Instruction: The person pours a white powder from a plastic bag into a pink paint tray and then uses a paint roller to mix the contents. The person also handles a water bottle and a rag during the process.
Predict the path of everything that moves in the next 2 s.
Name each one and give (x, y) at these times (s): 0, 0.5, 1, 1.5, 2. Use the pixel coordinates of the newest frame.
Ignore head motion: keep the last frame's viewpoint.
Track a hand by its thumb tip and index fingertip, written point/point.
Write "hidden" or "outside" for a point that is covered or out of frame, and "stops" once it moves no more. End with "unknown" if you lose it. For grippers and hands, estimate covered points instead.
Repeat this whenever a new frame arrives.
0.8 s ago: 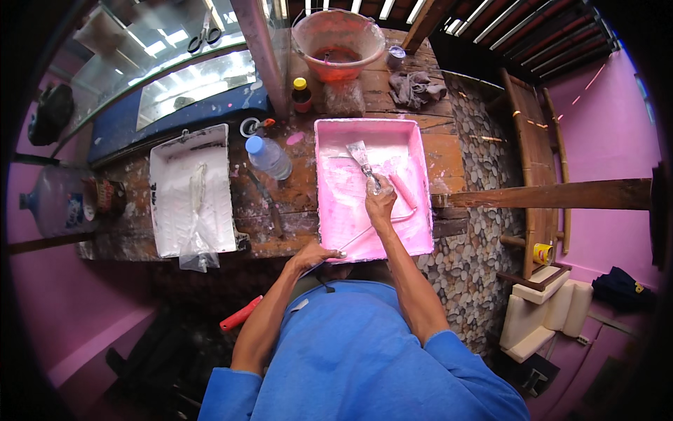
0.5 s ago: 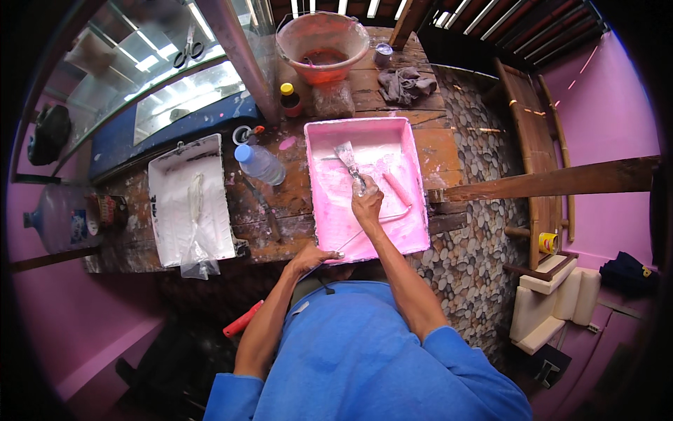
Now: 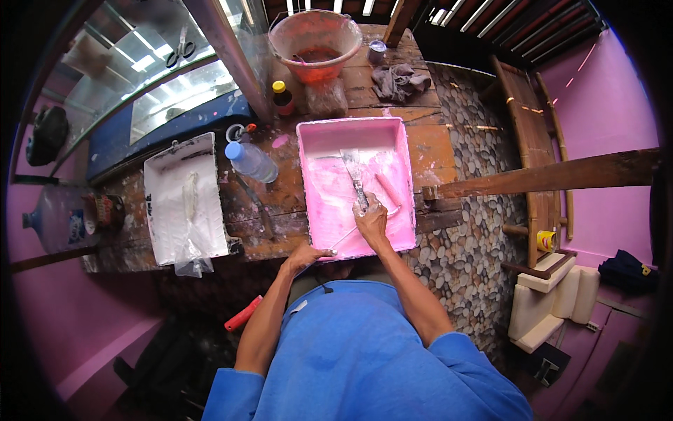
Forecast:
metal putty knife: (356, 180) (344, 189) (336, 194) stops
left hand: (336, 253)/(328, 251) (333, 252)/(325, 250) (279, 235)/(302, 230) (339, 296)/(310, 278) (393, 379)/(382, 380)
right hand: (358, 203)/(365, 195) (342, 222)/(353, 212) (334, 222)/(348, 208) (329, 285)/(315, 266) (377, 328)/(368, 327)

